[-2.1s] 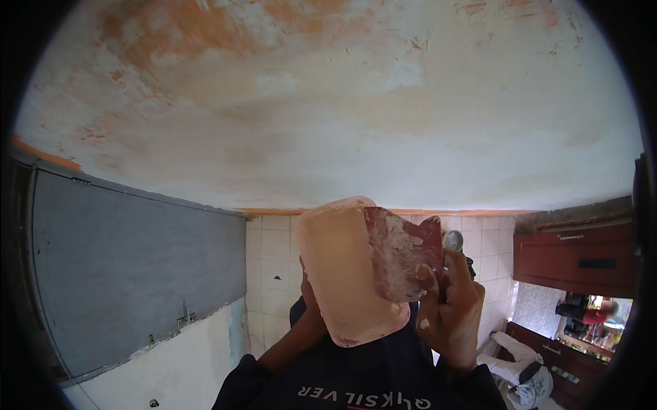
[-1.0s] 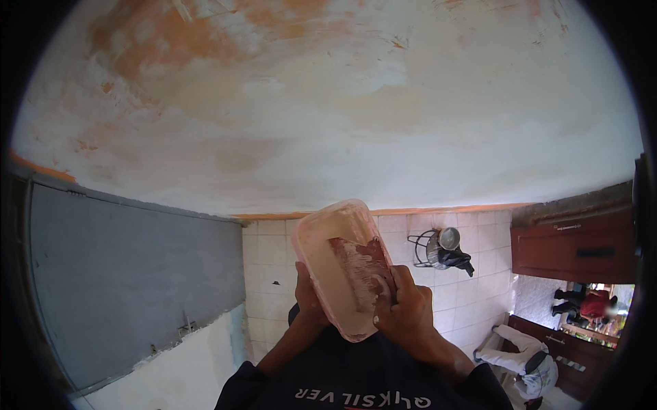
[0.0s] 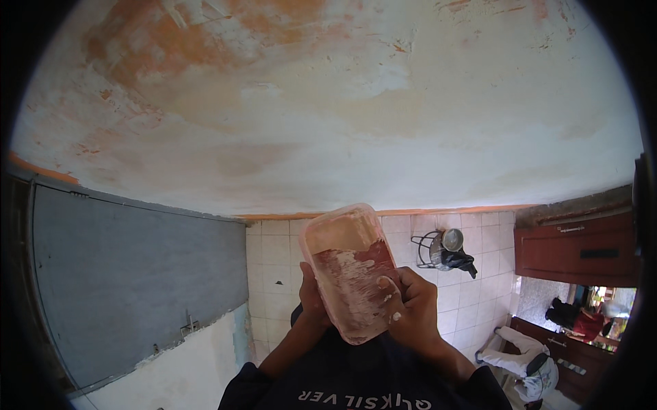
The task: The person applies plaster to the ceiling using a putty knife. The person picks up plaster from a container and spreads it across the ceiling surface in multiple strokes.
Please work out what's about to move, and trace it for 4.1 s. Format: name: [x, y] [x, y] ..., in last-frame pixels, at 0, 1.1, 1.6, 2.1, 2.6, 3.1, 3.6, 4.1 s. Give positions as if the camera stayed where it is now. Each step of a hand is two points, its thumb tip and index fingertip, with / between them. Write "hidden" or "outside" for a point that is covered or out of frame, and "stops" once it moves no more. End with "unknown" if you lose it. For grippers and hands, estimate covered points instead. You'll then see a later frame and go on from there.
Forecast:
pink plastic plaster container: [350, 271] [338, 276] [337, 277] [339, 277] [346, 279] [349, 274] [348, 278] [330, 262]
red putty knife: [358, 285] [367, 281] [344, 288] [352, 286] [365, 287] [376, 274] [370, 279] [380, 263]
left hand: [294, 264]/[335, 246] [290, 272]/[323, 254] [281, 273]/[319, 253] [295, 270]/[331, 253] [302, 270]/[338, 257] [304, 272]/[340, 255] [321, 284]/[347, 272] [293, 263]/[321, 239]
right hand: [384, 287]/[381, 279] [385, 301]/[390, 285] [365, 302]/[370, 274] [378, 280]/[372, 286] [394, 277]/[384, 285] [402, 266]/[393, 272] [398, 265]/[386, 271] [403, 272]/[399, 266]

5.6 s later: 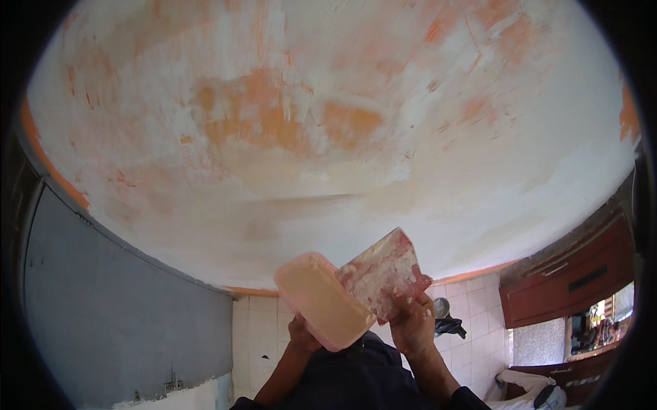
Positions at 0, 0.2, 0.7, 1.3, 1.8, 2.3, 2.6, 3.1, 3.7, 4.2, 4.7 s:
pink plastic plaster container: [323, 301] [330, 294] [331, 286] [349, 266] [351, 249] [339, 252] [338, 246] [337, 251] [333, 251] [329, 266] [324, 269]
red putty knife: [384, 276] [386, 250] [381, 198] [356, 109] [371, 104] [367, 123] [366, 52] [368, 122] [373, 83] [425, 181] [406, 154]
left hand: [295, 313]/[319, 295] [302, 311]/[323, 293] [315, 306]/[324, 286] [331, 297]/[338, 267] [342, 278]/[340, 251] [337, 278]/[332, 254] [336, 274]/[330, 250] [339, 275]/[328, 251] [332, 277]/[326, 255] [327, 290]/[322, 268] [322, 293]/[314, 272]
right hand: [399, 293]/[394, 278] [402, 268]/[394, 256] [403, 220]/[386, 211] [390, 77]/[370, 78] [420, 95]/[400, 103] [403, 111]/[382, 108] [414, 35]/[381, 39] [403, 121]/[381, 113] [415, 69]/[390, 69] [435, 209]/[429, 189] [412, 167]/[421, 137]

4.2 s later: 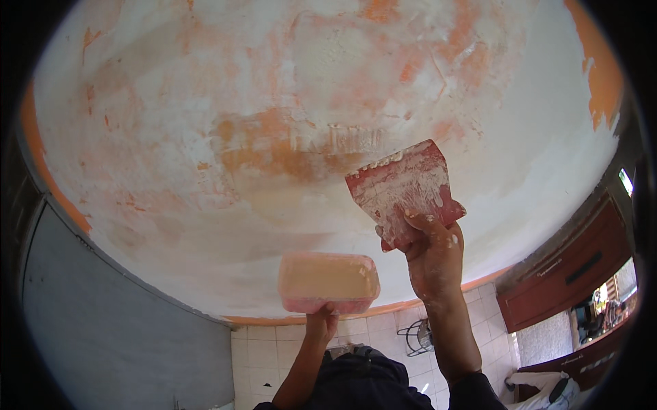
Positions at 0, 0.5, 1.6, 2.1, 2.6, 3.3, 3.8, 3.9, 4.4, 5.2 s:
pink plastic plaster container: [328, 283] [323, 286] [310, 285] [309, 286] [300, 292] [282, 311] [273, 315] [270, 314] [266, 315] [264, 321]
red putty knife: [406, 193] [387, 172] [339, 158] [379, 147] [325, 195] [319, 237] [316, 225] [319, 234] [367, 143] [355, 162]
left hand: [329, 305]/[322, 286] [324, 308]/[315, 289] [315, 304]/[303, 285] [311, 309]/[301, 292] [303, 314]/[295, 299] [290, 332]/[277, 316] [277, 331]/[269, 320] [271, 330]/[267, 321] [263, 331]/[262, 318] [265, 340]/[261, 323]
right hand: [416, 214]/[410, 199] [393, 183]/[398, 157] [337, 188]/[332, 164] [378, 191]/[379, 157] [336, 216]/[332, 197] [333, 250]/[327, 240] [318, 241]/[310, 221] [321, 252]/[313, 234] [363, 170]/[370, 147] [358, 191]/[351, 164]

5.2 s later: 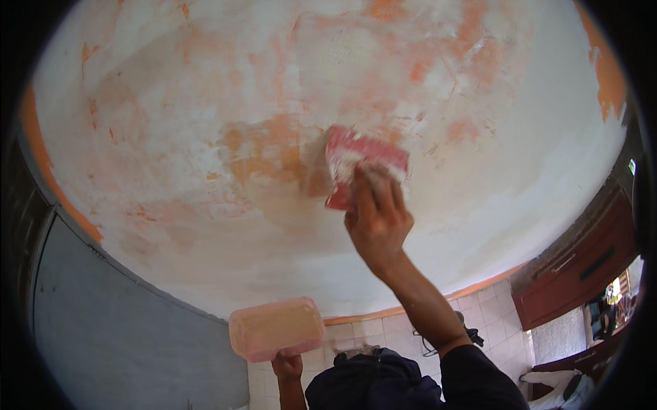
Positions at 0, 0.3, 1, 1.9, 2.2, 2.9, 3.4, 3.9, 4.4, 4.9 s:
pink plastic plaster container: [276, 329] [272, 326] [264, 336] [266, 333] [261, 327] [257, 333] [259, 335] [252, 343] [253, 338] [252, 334]
red putty knife: [364, 168] [353, 194] [375, 182] [347, 250] [327, 231] [324, 223] [372, 148] [329, 231] [321, 262] [316, 247]
left hand: [278, 348]/[273, 331] [275, 346]/[270, 329] [269, 357]/[262, 338] [274, 353]/[262, 335] [264, 350]/[261, 329] [260, 358]/[256, 335] [264, 359]/[255, 339] [258, 366]/[253, 344] [257, 364]/[253, 341] [256, 360]/[253, 336]
right hand: [369, 198]/[361, 170] [359, 222]/[356, 195] [371, 210]/[373, 189] [353, 266]/[346, 256] [328, 246]/[322, 232] [322, 238]/[316, 233] [371, 186]/[370, 166] [343, 252]/[334, 243] [327, 279]/[318, 270] [318, 267]/[311, 255]

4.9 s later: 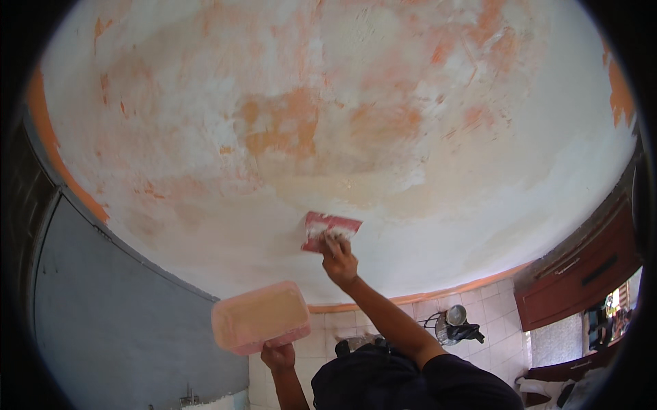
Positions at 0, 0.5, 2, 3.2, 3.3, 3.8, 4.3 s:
pink plastic plaster container: [261, 318] [263, 321] [278, 313] [332, 321] [331, 321] [340, 320] hidden
red putty knife: [330, 232] [396, 164] [426, 179] [350, 306] [347, 303] [361, 316] [358, 308]
left hand: [264, 344]/[261, 320] [264, 347]/[262, 324] [275, 340]/[279, 316] [325, 335]/[330, 300] [326, 339]/[329, 301] [331, 342]/[335, 305] unknown
right hand: [331, 251]/[324, 239] [387, 197]/[389, 185] [420, 207]/[424, 196] [371, 314]/[365, 302] [371, 313]/[367, 304] [381, 323]/[378, 311] [379, 321]/[374, 312]

